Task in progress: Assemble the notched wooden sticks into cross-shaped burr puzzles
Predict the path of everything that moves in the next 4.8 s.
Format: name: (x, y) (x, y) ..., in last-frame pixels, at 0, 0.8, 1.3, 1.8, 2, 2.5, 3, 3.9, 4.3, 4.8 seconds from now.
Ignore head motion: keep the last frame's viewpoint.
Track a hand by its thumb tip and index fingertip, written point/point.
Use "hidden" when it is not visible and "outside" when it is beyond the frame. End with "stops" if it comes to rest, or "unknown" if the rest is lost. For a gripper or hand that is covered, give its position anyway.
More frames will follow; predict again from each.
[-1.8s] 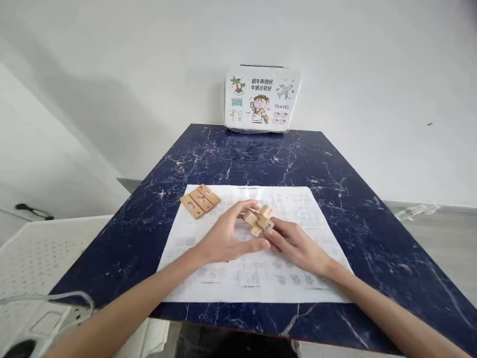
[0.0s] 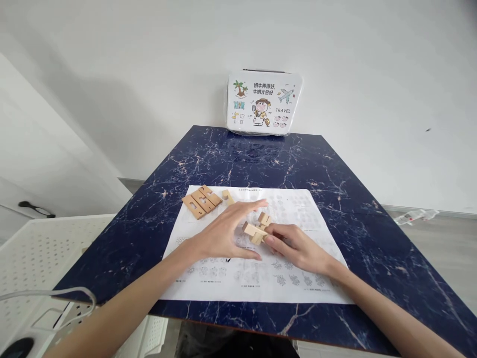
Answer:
pale notched wooden stick: (227, 198) (227, 198) (227, 198) (240, 208) (240, 216) (239, 219) (230, 216) (207, 210) stops
pale notched wooden stick: (254, 233) (243, 207) (239, 207) (250, 210) (250, 210) (246, 215) (243, 215) (213, 205) stops
pale notched wooden stick: (265, 221) (273, 205) (263, 216) (262, 216) (261, 216) (253, 215) (250, 213) (219, 199) stops
left hand: (263, 260)/(271, 205) (256, 222)/(247, 198) (250, 220)/(239, 193) (254, 224)/(245, 206) (254, 225)/(249, 208) (256, 231)/(255, 201) (253, 221)/(258, 206) (246, 222)/(254, 216) (252, 235)/(254, 240) (253, 236)/(254, 240)
right hand: (264, 236)/(273, 252) (277, 213)/(284, 223) (267, 223)/(278, 231) (264, 227)/(278, 235) (264, 229)/(272, 232) (269, 227)/(257, 220) (269, 228)/(260, 222) stops

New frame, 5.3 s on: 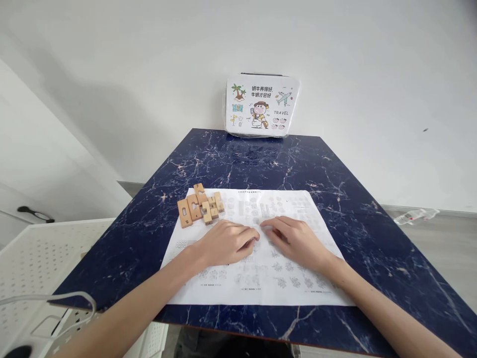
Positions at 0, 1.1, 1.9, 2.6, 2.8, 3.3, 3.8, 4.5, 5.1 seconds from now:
brown wooden slat with closed slot, marked 2: (184, 213) (184, 213) (181, 219) (161, 247) (162, 244) (167, 256) (171, 252) (211, 242) (247, 234)
brown notched wooden slat, marked 1: (194, 207) (194, 207) (191, 211) (171, 240) (171, 239) (176, 250) (181, 246) (250, 269) (265, 231)
brown notched wooden slat, marked 3: (200, 194) (200, 194) (197, 196) (180, 221) (184, 229) (191, 243) (194, 241) (266, 262) (273, 232)
left hand: (252, 238)/(254, 243) (252, 240)/(255, 244) (199, 189)/(188, 179) (186, 254)/(178, 209) (185, 250)/(181, 214) (191, 260)/(182, 222) (195, 257)/(190, 224) (267, 295)/(276, 235) (268, 262)/(266, 210)
right hand: (269, 230)/(261, 228) (270, 230)/(260, 228) (271, 230)/(261, 227) (270, 231)/(261, 228) (270, 231)/(261, 228) (271, 231)/(261, 228) (271, 231)/(261, 227) (270, 224)/(264, 226) (270, 232)/(267, 215)

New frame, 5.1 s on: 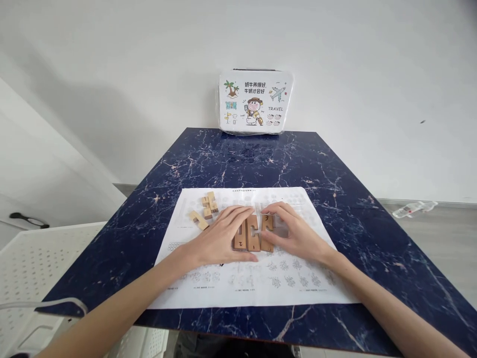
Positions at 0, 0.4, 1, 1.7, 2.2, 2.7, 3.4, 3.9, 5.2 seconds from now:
brown wooden slat with closed slot, marked 2: (240, 235) (240, 230) (239, 229) (246, 228) (253, 231) (253, 228) (255, 227) (253, 225) (260, 234)
brown notched wooden slat, marked 3: (267, 233) (267, 229) (269, 221) (277, 223) (269, 233) (269, 231) (265, 228) (258, 224) (249, 230)
left hand: (261, 263)/(260, 210) (248, 257)/(249, 211) (248, 252)/(247, 210) (258, 255)/(255, 205) (263, 266)/(259, 204) (267, 264)/(260, 208) (263, 261)/(256, 206) (261, 255)/(253, 205) (269, 271)/(259, 209)
right hand: (264, 232)/(261, 215) (267, 251)/(260, 211) (268, 227)/(267, 203) (275, 213)/(264, 215) (269, 229)/(273, 242) (270, 228)/(273, 241) (271, 223)/(269, 237) (270, 218)/(272, 235) (265, 225)/(272, 241)

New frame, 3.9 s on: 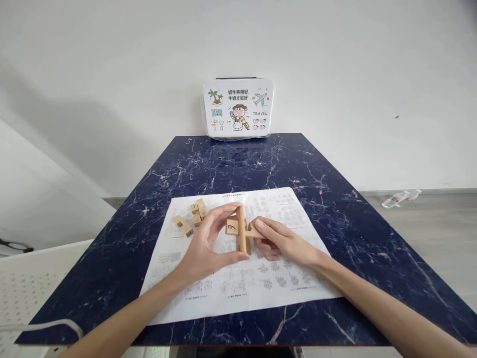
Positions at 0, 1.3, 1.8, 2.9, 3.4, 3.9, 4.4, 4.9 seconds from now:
brown wooden slat with closed slot, marked 2: (241, 231) (248, 239) (261, 211) (259, 210) (236, 235) (233, 260) stops
brown notched wooden slat, marked 1: (248, 248) (248, 248) (248, 248) (231, 222) (227, 222) (238, 249) (236, 256) (241, 255)
brown notched wooden slat, marked 3: (244, 230) (237, 236) (256, 205) (250, 204) (249, 234) (247, 238) (245, 243) (242, 248)
left hand: (250, 260)/(239, 211) (258, 276)/(245, 215) (233, 231)/(245, 218) (223, 218)/(228, 220) (215, 212)/(227, 218) (230, 225)/(236, 237) (232, 227)/(236, 241) (233, 229)/(237, 236)
right hand: (255, 223)/(260, 239) (252, 230)/(261, 246) (266, 208)/(272, 225) (264, 211)/(263, 221) (255, 227)/(251, 233) (249, 243)/(245, 251) stops

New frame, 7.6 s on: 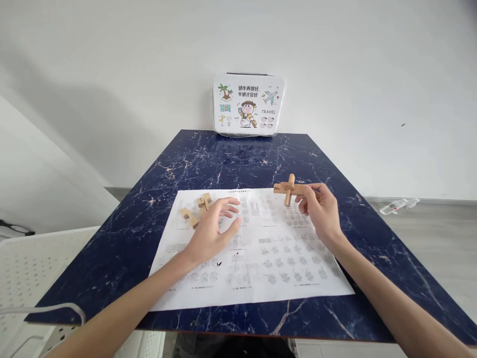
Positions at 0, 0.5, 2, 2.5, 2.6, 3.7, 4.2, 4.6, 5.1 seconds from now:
brown notched wooden slat, marked 1: (286, 189) (292, 196) (297, 196) stops
brown notched wooden slat, marked 3: (291, 189) (295, 195) (299, 195) stops
pale notched wooden stick: (190, 218) (190, 218) (226, 225) (222, 221) (219, 219) (222, 220) (223, 215) (226, 210) (226, 209)
pale notched wooden stick: (202, 207) (202, 207) (235, 224) (232, 226) stops
pale notched wooden stick: (208, 201) (208, 201) (243, 223) (244, 224) (243, 224) (247, 214) (244, 213) (250, 202) (245, 201)
left hand: (241, 218)/(241, 205) (234, 219)/(238, 210) (245, 246)/(242, 206) (229, 237)/(228, 212) (227, 235)/(228, 209) (235, 239)/(226, 206) (232, 226)/(232, 197) (229, 215)/(234, 208) (222, 207)/(230, 206)
right hand: (304, 185)/(304, 192) (301, 196)/(309, 208) (265, 228)/(276, 236) (248, 240)/(240, 212) (247, 239)/(241, 215) (244, 229)/(244, 204) (243, 228)/(240, 198) (250, 209)/(246, 208) (250, 210)/(247, 205)

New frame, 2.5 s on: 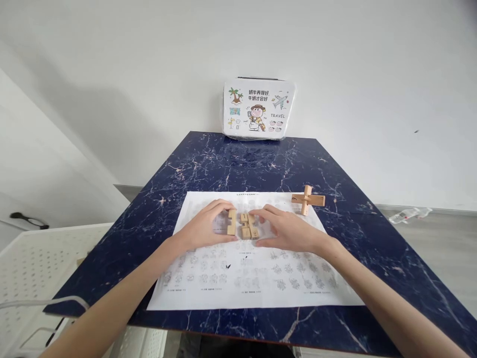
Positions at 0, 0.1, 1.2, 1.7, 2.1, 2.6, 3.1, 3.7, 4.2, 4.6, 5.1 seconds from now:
pale notched wooden stick: (232, 223) (229, 220) (232, 221) (234, 216) (237, 212) (237, 211) (240, 212) (235, 219) (224, 228) stops
pale notched wooden stick: (245, 226) (245, 226) (245, 226) (245, 226) (245, 226) (245, 226) (245, 226) (245, 226) (245, 226) (240, 222) (240, 215)
pale notched wooden stick: (253, 227) (253, 226) (257, 217) (255, 216) (260, 205) (255, 204) (263, 210) (263, 199) (260, 200) (255, 211) (250, 223)
left hand: (238, 239)/(238, 214) (236, 236)/(237, 211) (245, 241)/(236, 208) (243, 228)/(242, 199) (240, 217)/(244, 210) (233, 209)/(240, 208) (231, 202)/(234, 212) (231, 205)/(230, 215) (250, 245)/(245, 212) (247, 235)/(240, 206) (245, 227)/(242, 215)
right hand: (257, 243)/(250, 215) (256, 242)/(250, 217) (255, 231)/(254, 206) (254, 231)/(251, 200) (261, 212)/(256, 211) (260, 213)/(257, 207) (260, 213)/(254, 208) (274, 199)/(269, 208) (271, 201)/(267, 210) (266, 210)/(258, 212) (261, 220)/(251, 222)

